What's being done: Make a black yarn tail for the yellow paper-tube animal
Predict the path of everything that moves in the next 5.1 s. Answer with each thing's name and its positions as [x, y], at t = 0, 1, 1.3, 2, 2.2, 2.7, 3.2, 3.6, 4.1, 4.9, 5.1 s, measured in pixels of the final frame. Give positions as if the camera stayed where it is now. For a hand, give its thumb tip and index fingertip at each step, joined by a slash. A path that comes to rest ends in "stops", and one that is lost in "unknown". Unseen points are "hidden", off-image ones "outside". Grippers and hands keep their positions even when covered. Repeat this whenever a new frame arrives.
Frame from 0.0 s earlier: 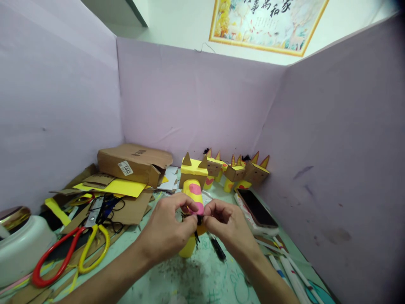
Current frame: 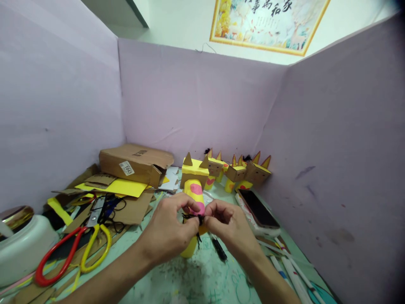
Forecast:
black yarn tassel: [200, 220] [199, 218] [200, 220] [195, 221] [194, 220] [195, 228] [200, 236] [198, 221] [197, 227] [201, 217] [202, 217]
left hand: [195, 216]/[201, 217] [196, 215]/[200, 220] [194, 213]/[198, 220] [198, 206]/[199, 214] [193, 197]/[196, 203] [187, 223]/[197, 231] [186, 230]/[201, 235] [197, 213]/[196, 220] [202, 213]/[199, 221] [200, 209]/[203, 218] [200, 211]/[203, 220]
right hand: [207, 220]/[206, 221] [201, 218]/[200, 219] [208, 222]/[205, 224] [200, 224]/[200, 213] [200, 217]/[201, 219] [200, 215]/[199, 215] [201, 217]/[199, 218] [205, 209]/[206, 200] [201, 214]/[201, 223] [207, 209]/[199, 209] [208, 210]/[200, 208]

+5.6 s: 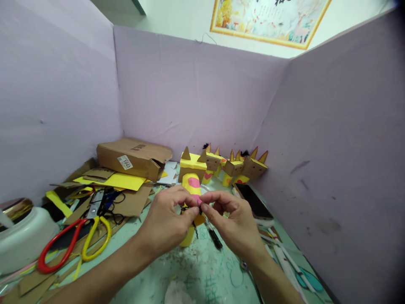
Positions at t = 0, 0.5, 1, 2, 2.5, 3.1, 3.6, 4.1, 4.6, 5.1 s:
black yarn tassel: [199, 210] [196, 210] [197, 211] [194, 211] [194, 211] [194, 212] [192, 208] stops
left hand: [196, 205]/[201, 212] [192, 207]/[202, 210] [192, 207]/[198, 212] [182, 204]/[188, 212] [187, 209]/[192, 218] [187, 208]/[190, 216] [190, 205]/[192, 210] stops
right hand: [203, 204]/[198, 202] [201, 209]/[203, 197] [200, 209]/[204, 194] [206, 215]/[203, 200] [208, 205]/[206, 201] [209, 210]/[209, 212] [195, 223]/[186, 221] [195, 216]/[188, 222] [193, 222]/[183, 222] [194, 217]/[185, 220]

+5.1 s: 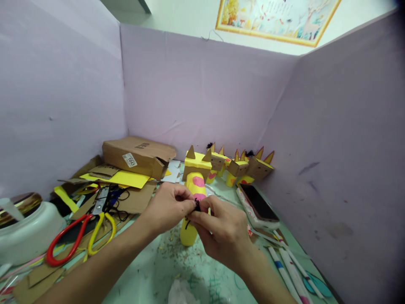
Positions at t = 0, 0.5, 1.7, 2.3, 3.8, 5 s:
black yarn tassel: [197, 207] [197, 208] [206, 210] [205, 206] [203, 209] [200, 208]
left hand: [193, 204]/[196, 208] [188, 196]/[197, 197] [203, 206]/[209, 213] [200, 207]/[209, 211] [197, 205]/[204, 218] [195, 207]/[199, 215]
right hand: [199, 216]/[190, 218] [202, 205]/[200, 207] [208, 198]/[220, 222] [210, 203]/[207, 206] [208, 212]/[207, 192] [204, 210]/[212, 198]

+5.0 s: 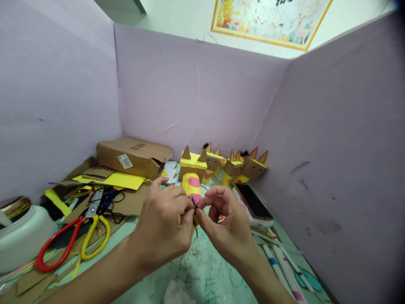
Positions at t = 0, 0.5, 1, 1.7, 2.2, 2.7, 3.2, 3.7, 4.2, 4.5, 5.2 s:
left hand: [190, 208]/[193, 215] [190, 204]/[193, 213] [192, 208]/[194, 220] [180, 205]/[183, 212] [185, 194]/[190, 195] [189, 207]/[194, 218] [188, 206]/[193, 214] [186, 206]/[189, 215] [188, 208]/[193, 216] [182, 207]/[180, 215] [176, 213]/[184, 217]
right hand: [198, 211]/[206, 198] [203, 207]/[204, 203] [199, 212]/[195, 216] [205, 210]/[205, 214] [200, 204]/[200, 208] [199, 210]/[195, 211] [199, 210]/[195, 210] [200, 213]/[199, 216] [198, 212]/[194, 210] [209, 208]/[208, 209] [197, 222]/[198, 232]

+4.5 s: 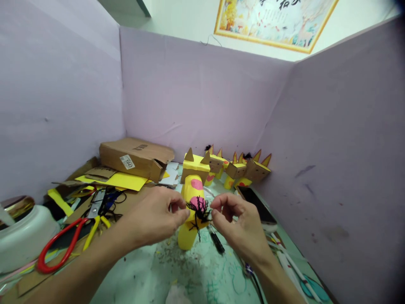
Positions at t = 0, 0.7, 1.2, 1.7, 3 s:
black yarn tassel: [199, 212] [198, 216] [201, 215] [202, 216] [205, 224]
left hand: [185, 210]/[183, 218] [179, 216]/[187, 220] [190, 215]/[201, 221] [186, 219]/[194, 218] [197, 229]/[207, 201]
right hand: [212, 211]/[212, 212] [201, 225]/[201, 236] [209, 215]/[210, 225] [222, 218]/[226, 229] [216, 208]/[204, 204]

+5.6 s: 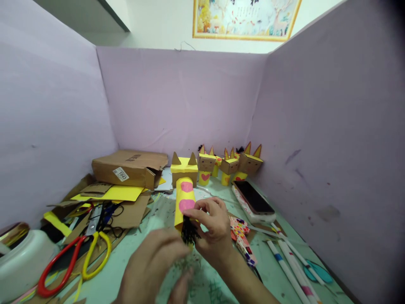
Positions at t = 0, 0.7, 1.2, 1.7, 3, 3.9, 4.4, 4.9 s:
black yarn tassel: [189, 228] [186, 223] [184, 220] [185, 227] [191, 222] [182, 204] [187, 207] [188, 208]
right hand: [197, 218]/[183, 214] [196, 217]/[183, 213] [194, 215]/[184, 212] [197, 218]/[185, 212] [197, 232]/[198, 223] [189, 203]/[190, 199] [191, 206]/[191, 205] [192, 208]/[191, 215]

